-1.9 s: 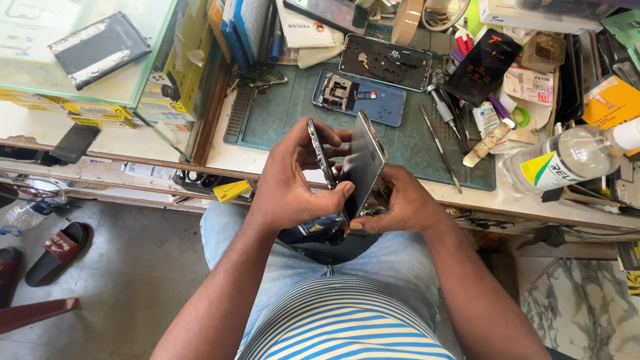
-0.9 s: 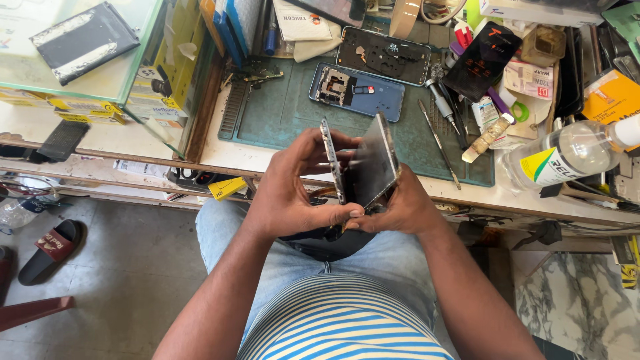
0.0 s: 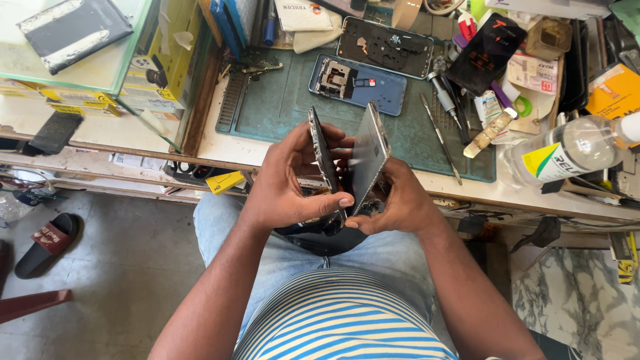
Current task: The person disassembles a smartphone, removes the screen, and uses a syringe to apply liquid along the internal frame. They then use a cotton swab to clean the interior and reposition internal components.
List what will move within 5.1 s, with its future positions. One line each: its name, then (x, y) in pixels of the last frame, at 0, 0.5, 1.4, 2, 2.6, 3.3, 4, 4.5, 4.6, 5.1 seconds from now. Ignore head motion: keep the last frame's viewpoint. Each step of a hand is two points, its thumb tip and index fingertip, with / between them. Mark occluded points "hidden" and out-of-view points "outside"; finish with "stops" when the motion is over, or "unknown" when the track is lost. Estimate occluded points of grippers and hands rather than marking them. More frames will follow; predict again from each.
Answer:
phone chassis with exposed circuit board: (323, 155) (322, 155) (320, 151) (324, 148) (345, 151) (329, 158) (336, 161) (335, 164) stops
phone display panel with silver back: (368, 157) (370, 153) (372, 157) (367, 153) (394, 157) (392, 165) (391, 169) (399, 175) (401, 178) (407, 182)
left hand: (348, 205)/(340, 136) (350, 195)/(332, 139) (348, 193)/(330, 133) (352, 196)/(337, 111) (354, 212)/(341, 114) (341, 215)/(330, 120) (346, 219)/(339, 127) (342, 222)/(343, 130) stops
right hand: (352, 228)/(345, 155) (352, 225)/(346, 163) (354, 229)/(350, 151) (352, 221)/(353, 151) (366, 222)/(372, 157) (360, 228)/(366, 162) (364, 235)/(368, 174) (364, 238)/(372, 174) (364, 238)/(373, 174) (364, 240)/(379, 178)

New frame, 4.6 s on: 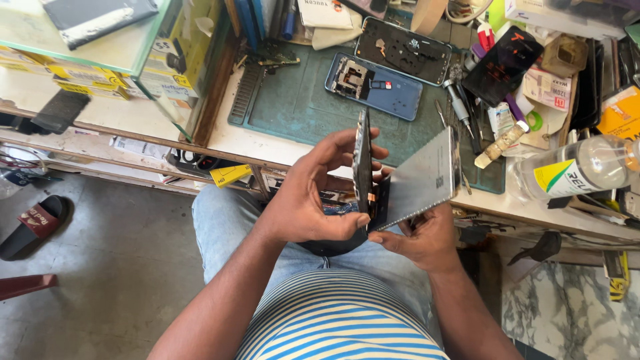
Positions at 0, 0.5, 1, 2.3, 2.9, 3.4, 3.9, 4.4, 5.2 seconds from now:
phone chassis with exposed circuit board: (363, 165) (363, 164) (361, 161) (389, 162) (370, 160) (367, 159) (381, 148) (378, 141) (369, 149)
phone display panel with silver back: (418, 181) (424, 186) (422, 182) (427, 153) (413, 164) (410, 164) (406, 133) hidden hidden
metal tweezers: hidden hidden hidden hidden (420, 200) (419, 198) (414, 197) (425, 197) (432, 189)
left hand: (366, 222)/(372, 130) (364, 222)/(372, 130) (366, 217)/(367, 130) (396, 200)/(377, 127) (377, 204)/(371, 125) (374, 204)/(372, 124) (391, 179)/(361, 117) (359, 139)/(347, 127) (345, 148)/(326, 115)
right hand: (377, 238)/(389, 175) (377, 240)/(395, 179) (375, 237)/(390, 180) (396, 227)/(392, 188) (385, 230)/(389, 180) (380, 231)/(385, 175) (391, 212)/(388, 176) (399, 198)/(396, 172) (406, 188)/(395, 165)

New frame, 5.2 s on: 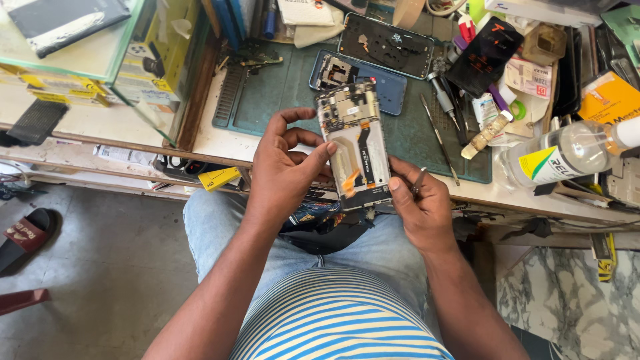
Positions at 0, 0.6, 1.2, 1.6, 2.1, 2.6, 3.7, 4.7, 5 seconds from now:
phone chassis with exposed circuit board: (355, 145) (341, 163) (343, 132) (350, 129) stops
metal tweezers: (418, 182) (418, 162) (403, 108) (451, 112) (442, 98) stops
gray precision screwdriver: (442, 97) (442, 97) (442, 97) (442, 97) (441, 89) (469, 71) (419, 129) stops
left hand: (331, 146)/(310, 113) (316, 153)/(302, 130) (318, 150)/(296, 125) (315, 154)/(296, 123) (324, 149)/(294, 122) (345, 153)/(310, 99) (348, 141)/(329, 95) stops
right hand: (393, 182)/(382, 160) (382, 172)/(376, 151) (382, 122)/(389, 109) (445, 124)/(454, 106) (448, 95)/(453, 91) (461, 81)/(476, 78) (405, 140)/(434, 103) (403, 136)/(428, 100) (400, 139)/(425, 101)

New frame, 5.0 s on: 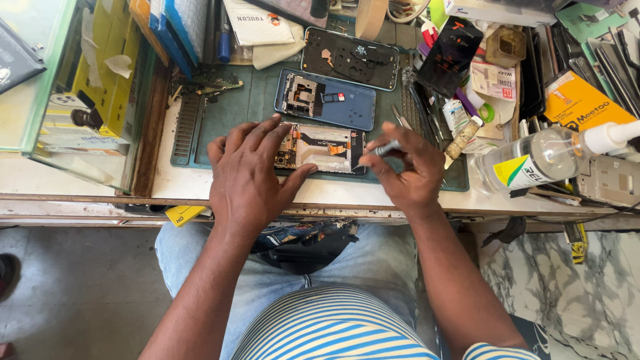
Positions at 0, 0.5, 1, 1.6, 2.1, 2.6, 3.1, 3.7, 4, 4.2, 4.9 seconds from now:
gray precision screwdriver: (383, 149) (377, 153) (377, 150) (376, 149) (376, 149) (377, 148) (376, 147) (397, 113) (398, 80) (396, 82) (394, 143)
left hand: (309, 170)/(284, 126) (271, 145)/(273, 112) (272, 142)/(266, 114) (278, 148)/(269, 116) (276, 148)/(269, 117) (277, 149)/(270, 118) (276, 150)/(267, 117) (275, 147)/(266, 116) (276, 148)/(265, 115) (276, 148)/(267, 114) (288, 152)/(268, 117)
right hand: (364, 160)/(384, 122) (377, 160)/(386, 128) (373, 159)/(385, 122) (379, 148)/(383, 116) (382, 154)/(382, 120) (378, 157)/(384, 121) (375, 155)/(386, 119) (388, 123)/(422, 76) (388, 81)/(398, 73) (386, 79)/(397, 68) (378, 152)/(408, 112)

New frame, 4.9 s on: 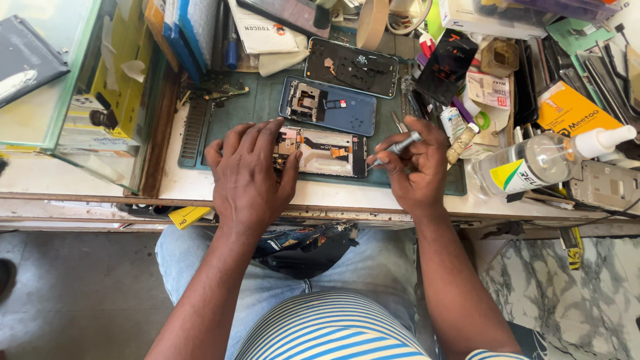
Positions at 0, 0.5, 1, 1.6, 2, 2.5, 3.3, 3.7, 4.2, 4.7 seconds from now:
gray precision screwdriver: (397, 148) (392, 156) (390, 161) (388, 158) (389, 155) (392, 153) (388, 154) (390, 153) (391, 146) (408, 88)
right hand: (381, 156)/(410, 118) (369, 165)/(397, 133) (368, 172)/(396, 138) (387, 161)/(395, 131) (380, 163)/(394, 133) (383, 157)/(394, 130) (401, 163)/(394, 126) (388, 159)/(396, 127) (383, 156)/(412, 107) (391, 91)/(402, 82)

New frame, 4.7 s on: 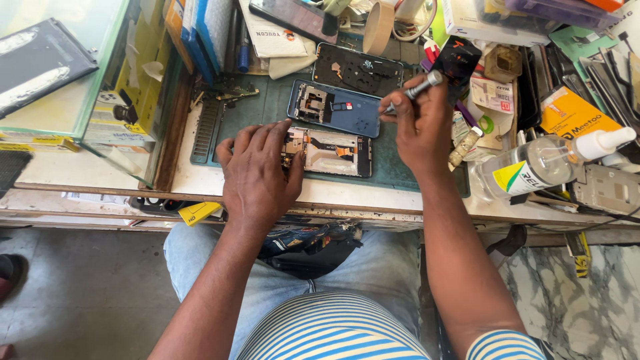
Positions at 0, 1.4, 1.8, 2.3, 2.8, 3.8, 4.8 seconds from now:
gray precision screwdriver: (414, 91) (395, 140) (392, 140) (393, 137) (407, 134) (408, 134) (425, 135)
left hand: (297, 155)/(284, 121) (297, 307)/(308, 306) (299, 304)/(315, 292) (338, 175)/(319, 141) (326, 151)/(318, 147) (329, 156)/(291, 116) (334, 160)/(303, 115)
right hand: (397, 94)/(408, 86) (374, 146)/(400, 116) (384, 152)/(398, 120) (376, 146)/(400, 108) (391, 138)/(419, 102) (390, 138)/(419, 103) (413, 135)/(452, 103)

